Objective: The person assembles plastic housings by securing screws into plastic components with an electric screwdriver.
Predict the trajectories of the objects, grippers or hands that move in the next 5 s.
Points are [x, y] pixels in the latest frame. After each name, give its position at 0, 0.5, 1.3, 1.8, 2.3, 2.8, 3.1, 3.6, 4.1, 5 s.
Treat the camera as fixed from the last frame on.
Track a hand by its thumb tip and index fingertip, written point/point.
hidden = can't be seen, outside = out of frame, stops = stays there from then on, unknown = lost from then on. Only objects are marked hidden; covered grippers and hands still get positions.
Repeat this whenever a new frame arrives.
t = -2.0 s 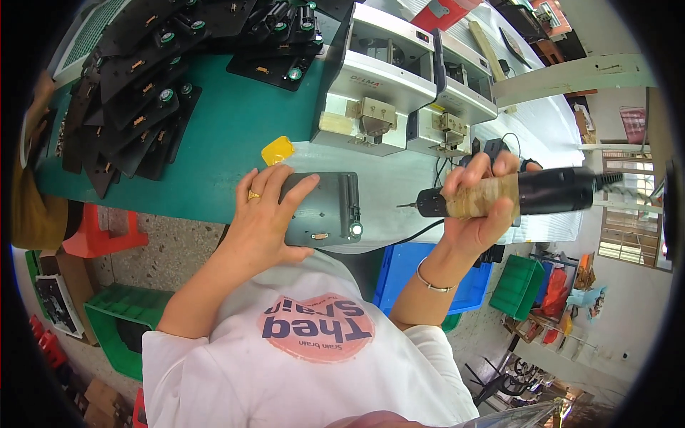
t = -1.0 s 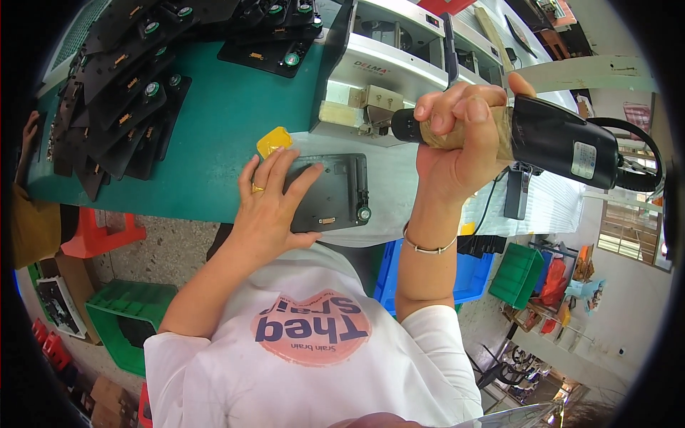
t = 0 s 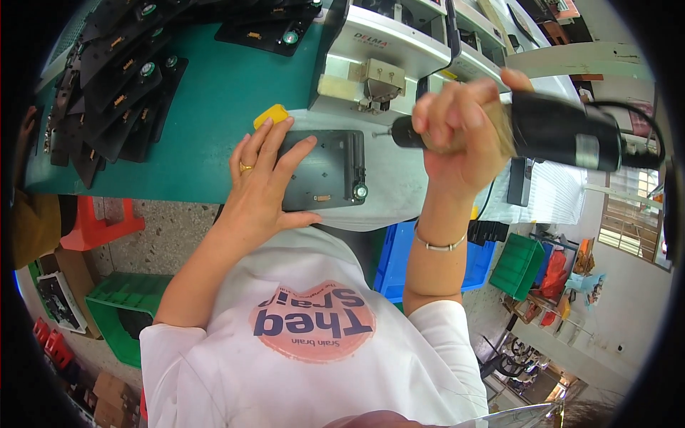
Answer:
black electric screwdriver with taped grip: [514, 128] [475, 178] [457, 189] [468, 169] [508, 121] [509, 118] [498, 79] [504, 175] [467, 202] [456, 215]
left hand: [307, 214]/[313, 143] [339, 216]/[356, 202] [335, 205]/[353, 200] [339, 206]/[356, 198] [338, 204]/[357, 196] [336, 205]/[356, 197] [337, 207]/[356, 197] stops
right hand: [472, 110]/[512, 62] [436, 174]/[471, 124] [383, 183]/[435, 149] [404, 167]/[453, 122] [465, 79]/[524, 60] [464, 82]/[516, 57] [401, 65]/[451, 14] [457, 165]/[500, 109] [416, 190]/[463, 154] [394, 208]/[455, 161]

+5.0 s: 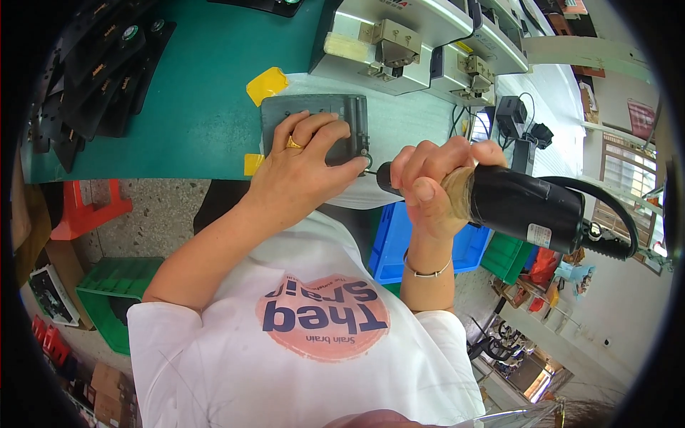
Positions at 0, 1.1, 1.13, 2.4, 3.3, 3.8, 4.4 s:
black electric screwdriver with taped grip: [482, 197] [585, 171] [586, 168] [567, 128] [490, 189] [464, 180] [426, 172]
right hand: [411, 185]/[482, 138] [571, 147]/[598, 142] [575, 140]/[601, 137] [544, 95]/[573, 91] [443, 188]/[497, 137] [390, 168]/[445, 127] [325, 173]/[377, 98]

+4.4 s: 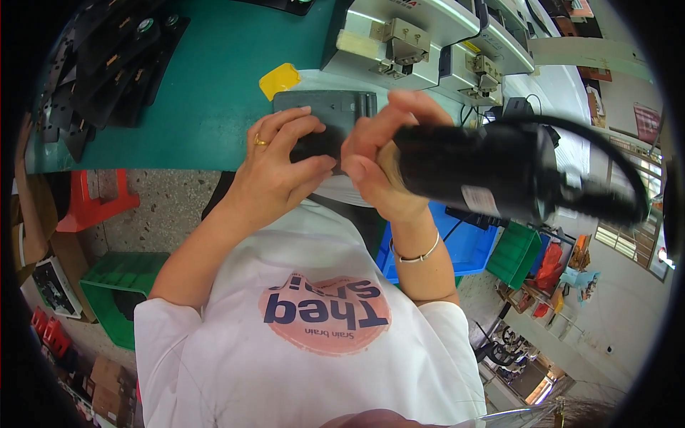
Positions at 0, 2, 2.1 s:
black electric screwdriver with taped grip: [433, 164] [587, 175] [588, 171]
right hand: [336, 163]/[386, 91] [571, 141]/[596, 140] [579, 136]/[604, 140]

